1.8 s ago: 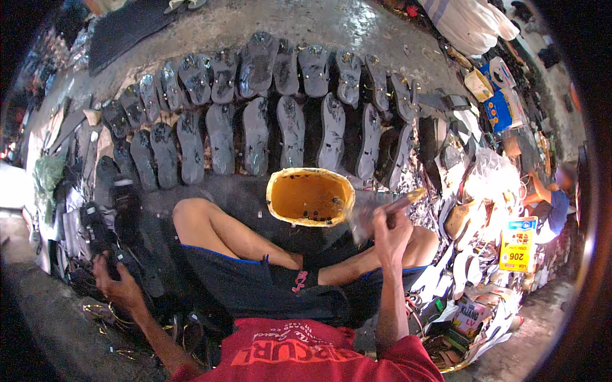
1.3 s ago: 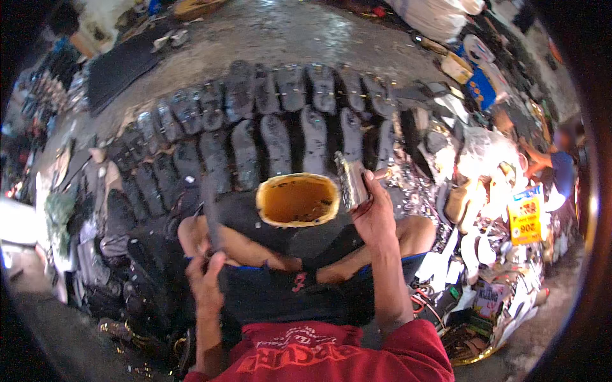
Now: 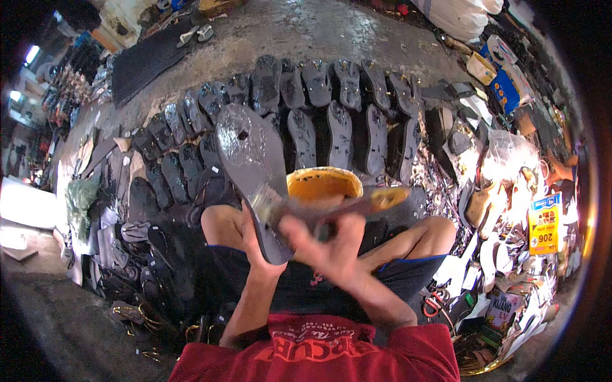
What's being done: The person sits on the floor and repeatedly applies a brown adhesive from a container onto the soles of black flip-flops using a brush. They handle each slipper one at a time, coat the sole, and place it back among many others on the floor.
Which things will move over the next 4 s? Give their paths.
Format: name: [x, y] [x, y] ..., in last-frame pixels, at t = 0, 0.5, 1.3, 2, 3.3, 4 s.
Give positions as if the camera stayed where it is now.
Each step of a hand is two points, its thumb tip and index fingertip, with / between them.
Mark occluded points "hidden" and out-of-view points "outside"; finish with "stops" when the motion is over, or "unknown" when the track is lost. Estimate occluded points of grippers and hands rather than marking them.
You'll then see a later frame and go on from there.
wooden-handled glue brush: [320, 210] [356, 192] [343, 186] [374, 213] [390, 189] [352, 150]
black flip-flop: [254, 181] [168, 144] [248, 138] stops
black flip-flop: [206, 189] [206, 189] [206, 189] [226, 227] [273, 200] [294, 212]
left hand: [252, 224]/[256, 193] [158, 169]/[164, 148] [204, 220]/[188, 194] [221, 261]/[218, 237] [243, 221]/[274, 207] [268, 240]/[291, 213]
right hand: [284, 227]/[298, 205] [339, 202]/[347, 189] [341, 192]/[347, 185] [380, 198]/[373, 200] [399, 182]/[392, 180] [338, 149]/[350, 150]

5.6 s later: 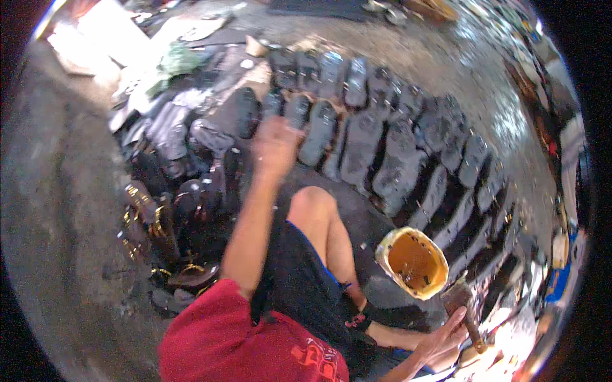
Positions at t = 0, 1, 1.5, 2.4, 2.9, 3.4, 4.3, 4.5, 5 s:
wooden-handled glue brush: [464, 310] [421, 316] [457, 270] [444, 301] [453, 306] [447, 311] [438, 279] [426, 273] [428, 312]
black flip-flop: hidden [318, 230] [387, 271] [411, 236] [408, 227] [316, 142] [333, 130] stops
left hand: [291, 134]/[280, 128] [282, 245]/[299, 224] [359, 274]/[378, 271] [373, 248]/[404, 245] [367, 236]/[403, 237] [270, 148]/[317, 144] [214, 131]/[203, 133] [206, 133]/[200, 134] [270, 247]/[290, 221]
right hand: [463, 307]/[461, 308] [435, 312]/[433, 311] [451, 269]/[462, 264] [413, 301]/[435, 294] [432, 295]/[448, 291] [439, 306]/[447, 298] [438, 286]/[447, 284] [426, 279]/[434, 274] [431, 310]/[430, 310]

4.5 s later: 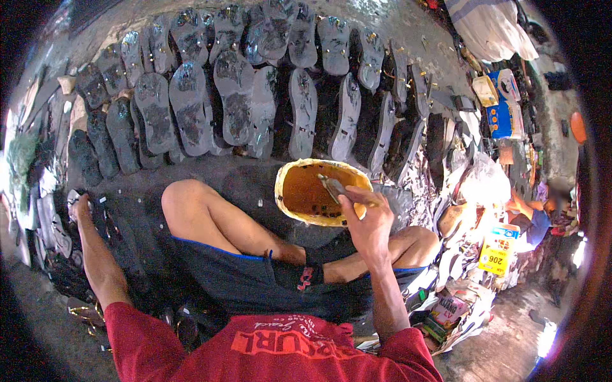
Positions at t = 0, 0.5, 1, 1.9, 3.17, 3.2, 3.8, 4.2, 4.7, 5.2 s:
wooden-handled glue brush: [344, 194] [375, 226] [405, 196] [372, 233] [429, 206] [434, 210] [404, 200] [372, 232] [412, 187] [360, 238]
black flip-flop: hidden [194, 227] [296, 245] [347, 241] [289, 96] stops
black flip-flop: hidden hidden hidden hidden hidden hidden [55, 216] [206, 206] [308, 234] [283, 195]
left hand: [78, 199]/[75, 204] [180, 274]/[173, 241] [247, 258]/[271, 227] [271, 267]/[292, 217] [80, 198]/[70, 199] [71, 205]/[61, 209] [80, 240]/[60, 241] [212, 249]/[201, 222] [285, 265]/[302, 234] [250, 243]/[277, 202]
right hand: [349, 199]/[355, 190] [377, 223]/[377, 222] [389, 197]/[396, 181] [325, 265]/[346, 242] [421, 205]/[424, 208] [419, 204]/[424, 207] [405, 200]/[402, 196] [387, 218]/[383, 214] [379, 197]/[385, 183] [342, 245]/[353, 220]

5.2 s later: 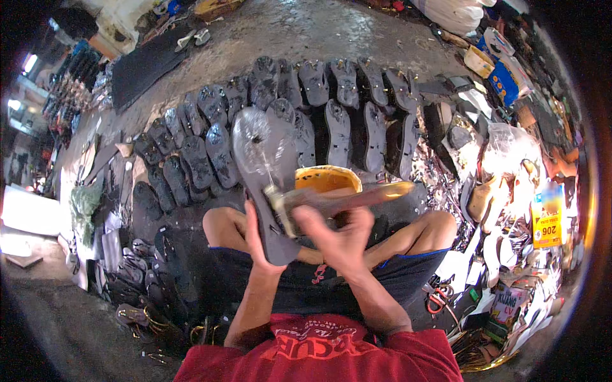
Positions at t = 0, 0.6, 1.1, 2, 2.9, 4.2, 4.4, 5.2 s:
wooden-handled glue brush: [323, 203] [361, 176] [425, 197] [344, 185] [406, 182] [335, 202] [381, 178] [450, 199]
black flip-flop: [266, 184] [265, 175] [313, 118] [313, 122] stops
black flip-flop: hidden hidden hidden hidden [246, 212] [271, 181] [273, 177] [340, 133]
left hand: [248, 219]/[267, 193] [246, 199]/[270, 181] [300, 118]/[309, 120] [138, 261]/[128, 263] [241, 239]/[240, 225] [253, 209]/[278, 184] [256, 207]/[276, 181] [342, 136]/[341, 128]
right hand: [304, 207]/[315, 190] [325, 184]/[338, 175] [414, 191]/[417, 190] [342, 189]/[347, 184] [399, 184]/[403, 174] [313, 205]/[332, 189] [358, 182]/[369, 176] [440, 195]/[442, 195]

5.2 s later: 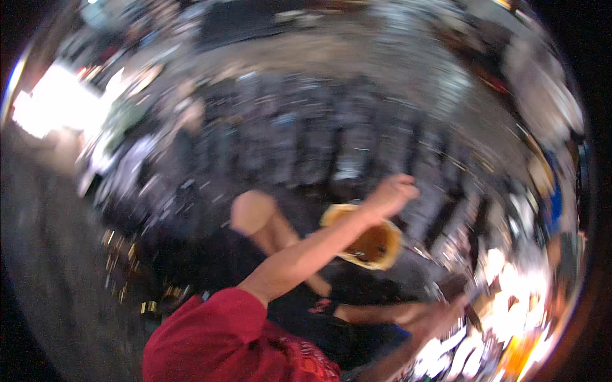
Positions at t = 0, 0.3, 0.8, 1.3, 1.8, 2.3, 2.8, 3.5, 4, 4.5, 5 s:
wooden-handled glue brush: [461, 298] [447, 282] [393, 246] [393, 279] [440, 274] [421, 220] [376, 262] [388, 303] [459, 323] [437, 269] [378, 241]
black flip-flop: [408, 190] [421, 186] stops
black flip-flop: hidden hidden hidden [160, 185] [267, 212] [314, 246] [315, 209] [366, 181] [447, 211] stops
left hand: [406, 192]/[409, 184] [176, 180]/[169, 179] [140, 209]/[129, 206] [160, 213]/[157, 203] [257, 238]/[257, 224] [276, 252]/[315, 246] [283, 228]/[314, 219] [335, 173]/[365, 175] [439, 220]/[439, 219] [131, 198]/[122, 195] [120, 205]/[109, 202]
right hand: [455, 290]/[456, 290] [453, 268]/[465, 270] [393, 245]/[401, 245] [406, 274]/[407, 270] [441, 268]/[440, 263] [385, 213]/[395, 210] [343, 251]/[363, 242] [385, 294]/[397, 290] [459, 321]/[460, 311] [422, 257]/[430, 251] [388, 243]/[394, 241]

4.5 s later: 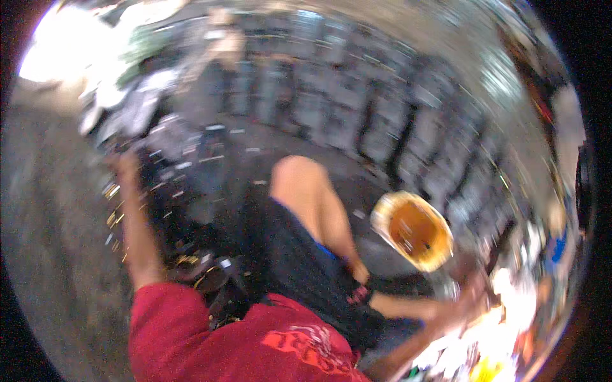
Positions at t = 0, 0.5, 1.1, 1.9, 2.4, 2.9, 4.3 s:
wooden-handled glue brush: [473, 282] [433, 242] [455, 289] [493, 258] [452, 274] [426, 286] [461, 266]
black flip-flop: hidden hidden [326, 204] [398, 258] [406, 201] [325, 121] [293, 83]
left hand: [139, 143]/[129, 139] [126, 150]/[113, 147] [312, 234]/[315, 212] [382, 280]/[395, 261] [377, 234]/[401, 214] [298, 146]/[325, 134] [201, 179]/[197, 156]
right hand: [465, 267]/[471, 263] [442, 247]/[447, 245] [464, 286]/[459, 282] [469, 257]/[471, 255] [420, 277]/[440, 269] [415, 281]/[431, 268] [467, 267]/[466, 266]

